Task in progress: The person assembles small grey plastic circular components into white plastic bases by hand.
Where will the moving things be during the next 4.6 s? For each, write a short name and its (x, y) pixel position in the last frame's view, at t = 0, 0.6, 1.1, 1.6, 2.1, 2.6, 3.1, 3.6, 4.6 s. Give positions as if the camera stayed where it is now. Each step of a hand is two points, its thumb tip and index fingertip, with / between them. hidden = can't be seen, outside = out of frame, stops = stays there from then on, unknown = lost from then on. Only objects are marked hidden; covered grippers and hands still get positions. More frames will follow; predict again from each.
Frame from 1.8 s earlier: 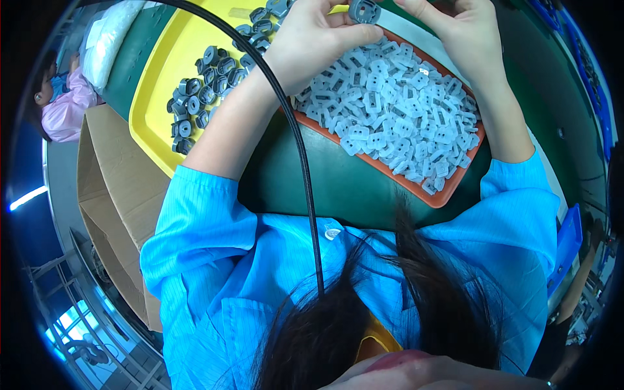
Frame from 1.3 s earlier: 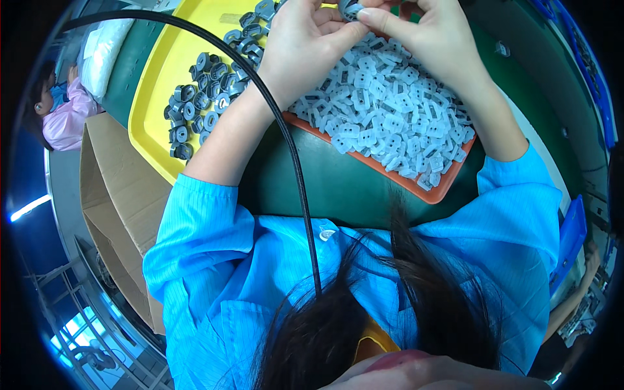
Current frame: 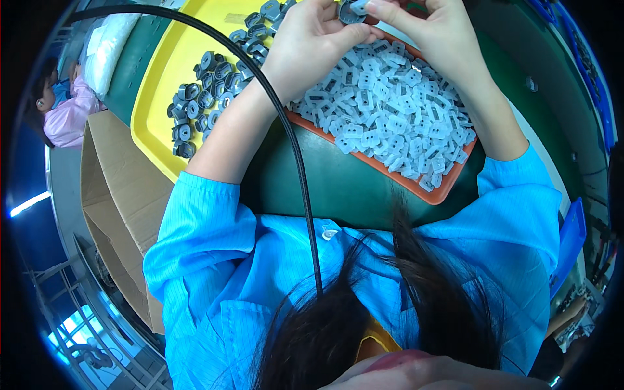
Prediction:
grey round plastic cap: (351, 12) (360, 26) (386, 49) hidden hidden hidden hidden hidden (550, 129)
grey round plastic cap: hidden hidden hidden hidden hidden (359, 12) (365, 13) (366, 15) (382, 13)
small white plastic insert: (360, 6) (376, 27) (389, 45) hidden hidden hidden hidden hidden hidden
small white plastic insert: hidden hidden hidden hidden hidden (391, 7) (366, 11) hidden hidden
left hand: (367, 32)/outside (378, 43)/outside (382, 65)/(398, 37) (241, 24)/(235, 22) outside (369, 36)/outside (378, 26)/outside (374, 34)/outside outside
right hand: (363, 7)/(365, 11) (362, 23)/(364, 25) (383, 53)/(381, 44) outside (380, 36)/(393, 29) (395, 9)/(393, 6) (376, 12)/(382, 5) (378, 9)/(382, 0) (378, 17)/outside

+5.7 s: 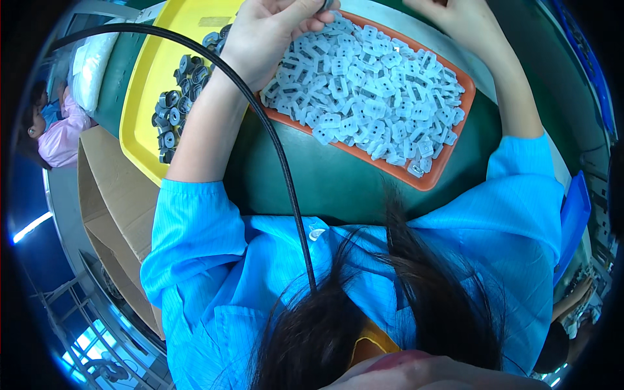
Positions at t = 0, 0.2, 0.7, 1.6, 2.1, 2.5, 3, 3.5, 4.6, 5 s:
grey round plastic cap: (325, 4) (328, 1) (333, 7) (375, 44) outside (459, 14) (512, 57) (567, 135) stops
grey round plastic cap: hidden hidden hidden hidden (232, 31) (209, 15) (335, 3) (347, 7) hidden hidden
grey round plastic cap: hidden hidden hidden hidden hidden hidden (313, 22) (327, 27) (317, 13) (313, 8)
small white plastic insert: hidden hidden hidden hidden hidden hidden (375, 30) (350, 5) hidden hidden
left hand: (311, 2)/outside (317, 9)/outside (346, 26)/outside (359, 58)/(394, 16) (220, 34)/(219, 26) outside (340, 21)/outside (350, 24)/outside outside (316, 18)/(317, 3)
right hand: (407, 8)/(417, 3) (376, 45)/(406, 51) (350, 8)/(356, 9) (377, 45)/(363, 33) outside (395, 37)/(408, 29) (388, 28)/(388, 28) (357, 9)/(362, 8) (370, 2)/(376, 1) (407, 8)/outside

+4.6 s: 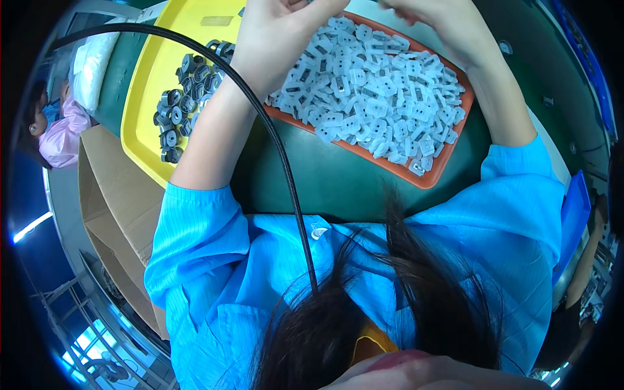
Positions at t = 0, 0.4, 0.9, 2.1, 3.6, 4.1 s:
grey round plastic cap: (306, 9) (310, 4) (323, 5) (326, 16) outside (492, 31)
small white plastic insert: hidden hidden (355, 28) (362, 16) hidden hidden
left hand: outside (322, 16)/(323, 1) (336, 10)/(340, 8) (363, 38)/(363, 0) outside outside
right hand: (376, 1)/(382, 0) (412, 8)/outside (365, 29)/(363, 23) (364, 12)/(356, 13) outside outside

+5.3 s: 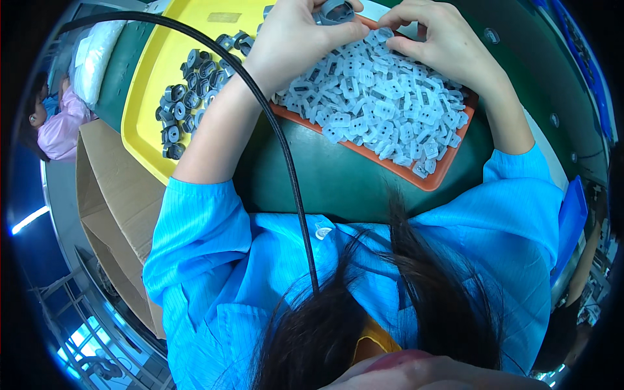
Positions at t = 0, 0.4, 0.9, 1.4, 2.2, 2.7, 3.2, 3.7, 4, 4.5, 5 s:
grey round plastic cap: (337, 12) (334, 5) (341, 12) outside (319, 3) (310, 9) (309, 15) (313, 19) (337, 9) outside outside
small white plastic insert: (383, 35) (378, 19) (383, 26) (360, 5) (358, 10) (350, 11) (349, 18) (352, 22) (372, 13) hidden hidden
left hand: (365, 33)/(355, 19) (363, 18)/(353, 5) (375, 31)/(375, 24) (357, 12)/outside (353, 17)/(352, 5) (339, 17)/(337, 7) (342, 22)/(341, 14) (340, 26)/(338, 18) (359, 18)/(358, 12) (362, 7)/outside outside
right hand: (390, 45)/(385, 28) (378, 33)/(374, 14) (389, 32)/(381, 21) (402, 31)/(398, 24) (369, 57)/(370, 50) (366, 60)/(370, 57) (449, 50)/(450, 58) (457, 13)/(460, 21) (463, 23)/(468, 31) outside (122, 20)/(129, 13)

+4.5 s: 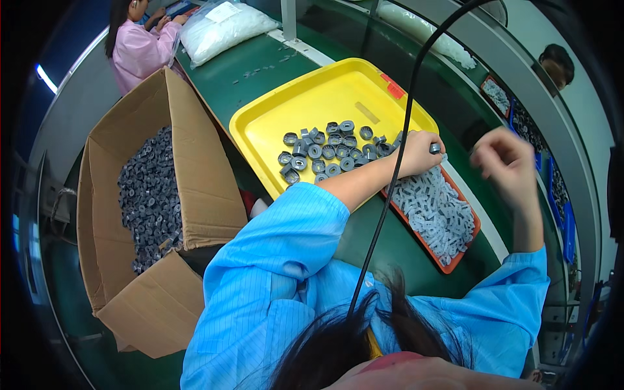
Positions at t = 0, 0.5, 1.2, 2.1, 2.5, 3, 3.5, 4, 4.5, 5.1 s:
grey round plastic cap: (435, 148) (439, 149) (446, 150) (464, 165) (467, 164) (463, 168) (461, 174) (464, 178) hidden hidden
grey round plastic cap: hidden hidden hidden (441, 162) (443, 161) (435, 157) (440, 168) (441, 169) (431, 152) (441, 161)
grey round plastic cap: hidden hidden hidden (432, 162) (437, 161) (437, 161) (438, 161) (438, 161) (425, 147) (432, 160)
left hand: (443, 158)/(442, 153) (441, 148)/(445, 135) (451, 160)/(453, 157) (441, 143)/(446, 145) (444, 146)/(452, 149) (448, 167)/(449, 155) (449, 183)/(456, 165) (447, 185)/(451, 164) (430, 161)/(433, 142) (437, 171)/(442, 153)
right hand: (481, 150)/(478, 151) (322, 42)/(322, 41) (461, 166)/(456, 151) (463, 166)/(465, 163) (453, 160)/(459, 155) (452, 162)/(445, 160) (458, 168)/(447, 165) (447, 176)/(449, 173) (461, 173)/(462, 167) (451, 164)/(447, 167)

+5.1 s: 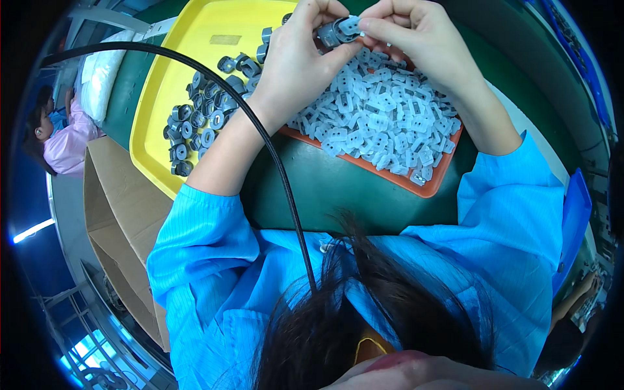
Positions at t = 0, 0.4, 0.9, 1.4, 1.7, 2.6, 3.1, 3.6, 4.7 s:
grey round plastic cap: (345, 30) (351, 33) (373, 43) hidden hidden hidden hidden hidden (465, 35)
grey round plastic cap: (329, 36) (335, 36) (311, 34) (315, 23) (338, 25) (354, 32) (378, 62) (418, 13) hidden
left hand: (350, 45)/(340, 18) (353, 53)/(343, 19) (344, 45)/(335, 21) (321, 28)/(328, 19) (335, 38)/(333, 13) (359, 53)/(358, 16) (366, 77)/(397, 18) (230, 64)/(233, 45) (348, 51)/(345, 18)
right hand: (355, 25)/(356, 32) (353, 25)/(351, 20) (369, 46)/(366, 37) (416, 14)/(423, 11) (381, 72)/(391, 58) (360, 30)/(360, 24) (380, 67)/(364, 51) (418, 13)/(422, 6) (356, 26)/(352, 26)

